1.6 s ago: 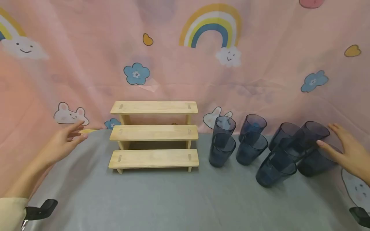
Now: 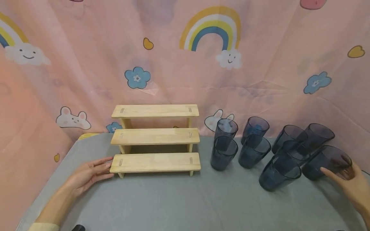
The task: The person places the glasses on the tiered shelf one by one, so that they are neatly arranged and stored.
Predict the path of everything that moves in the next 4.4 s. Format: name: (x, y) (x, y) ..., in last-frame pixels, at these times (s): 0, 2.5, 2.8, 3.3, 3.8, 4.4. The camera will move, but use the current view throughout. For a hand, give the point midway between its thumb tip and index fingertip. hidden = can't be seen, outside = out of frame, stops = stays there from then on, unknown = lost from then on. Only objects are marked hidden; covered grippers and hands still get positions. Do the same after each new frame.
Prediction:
dark blue translucent glass: (325, 163) hidden (320, 127) (295, 119) (275, 113) (253, 106)

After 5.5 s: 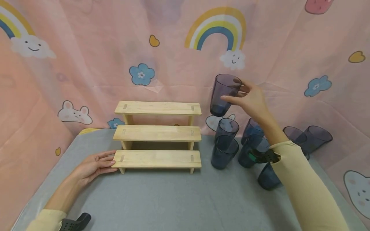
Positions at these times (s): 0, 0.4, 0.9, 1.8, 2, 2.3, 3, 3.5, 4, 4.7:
dark blue translucent glass: (224, 95) (209, 93) (189, 91) (145, 90) (138, 89) (126, 91) stops
right hand: (232, 88) (217, 86) (196, 84) (153, 81) (145, 80) (134, 82) (141, 81) (167, 82) (203, 91) (248, 110)

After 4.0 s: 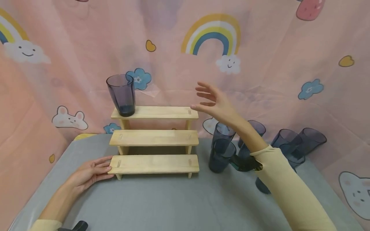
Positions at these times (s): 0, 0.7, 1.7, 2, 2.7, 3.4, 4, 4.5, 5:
dark blue translucent glass: (264, 184) (264, 184) (264, 184) (264, 184) (264, 184) (275, 171) (290, 168) (295, 153) (282, 135)
right hand: (200, 95) (245, 113) (292, 146) (300, 157) (288, 170) (284, 169) (296, 164) (301, 151) (285, 131)

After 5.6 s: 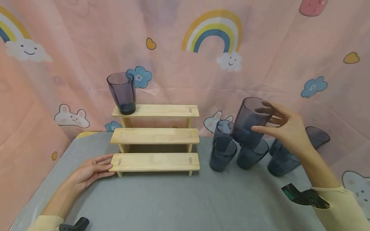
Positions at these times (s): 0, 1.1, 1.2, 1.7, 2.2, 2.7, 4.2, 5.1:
dark blue translucent glass: (252, 121) (199, 101) (196, 100) (175, 96) (160, 94) stops
right hand: (262, 114) (208, 95) (205, 95) (183, 89) (168, 86) (167, 87) (233, 107) (298, 133)

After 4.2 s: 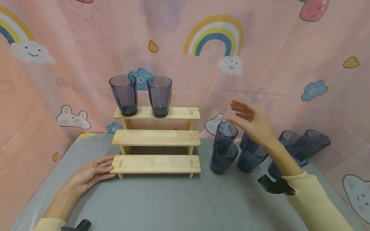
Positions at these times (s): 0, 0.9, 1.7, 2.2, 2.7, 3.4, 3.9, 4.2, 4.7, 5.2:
dark blue translucent glass: (285, 164) (285, 164) (285, 164) (288, 162) (289, 162) (297, 135) (277, 123) (264, 118) (241, 112) (222, 105)
right hand: (234, 110) (298, 136) (301, 158) (298, 157) (300, 156) (306, 130) (287, 118) (274, 113) (251, 105) (231, 98)

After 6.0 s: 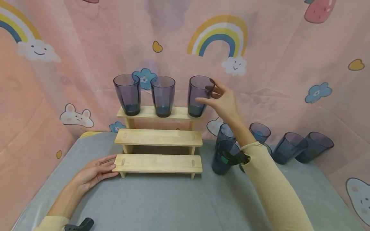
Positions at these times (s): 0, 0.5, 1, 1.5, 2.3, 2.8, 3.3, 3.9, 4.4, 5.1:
dark blue translucent glass: (266, 150) (266, 150) (266, 150) (266, 150) (266, 150) (266, 150) (266, 150) (262, 157) (271, 155) (281, 143)
right hand: (210, 88) (203, 89) (205, 91) (227, 100) (262, 127) (271, 141) (267, 152) (265, 152) (268, 148) (274, 134)

